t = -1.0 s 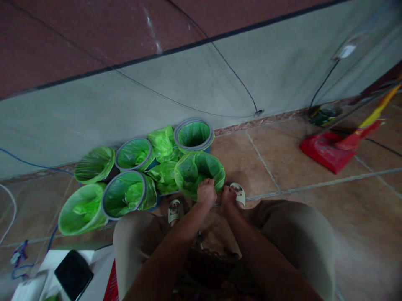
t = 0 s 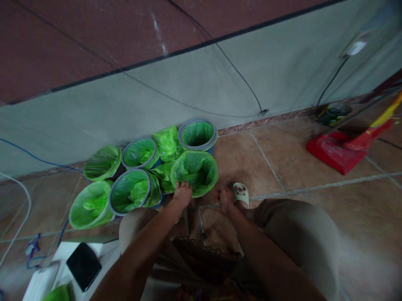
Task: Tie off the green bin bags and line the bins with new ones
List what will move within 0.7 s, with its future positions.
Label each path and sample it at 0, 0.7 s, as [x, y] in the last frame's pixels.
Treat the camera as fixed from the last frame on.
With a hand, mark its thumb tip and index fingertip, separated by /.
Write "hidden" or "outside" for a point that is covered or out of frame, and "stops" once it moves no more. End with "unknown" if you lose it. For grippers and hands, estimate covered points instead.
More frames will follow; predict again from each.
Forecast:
left hand: [195, 195]/[194, 188] [203, 199]/[202, 199]

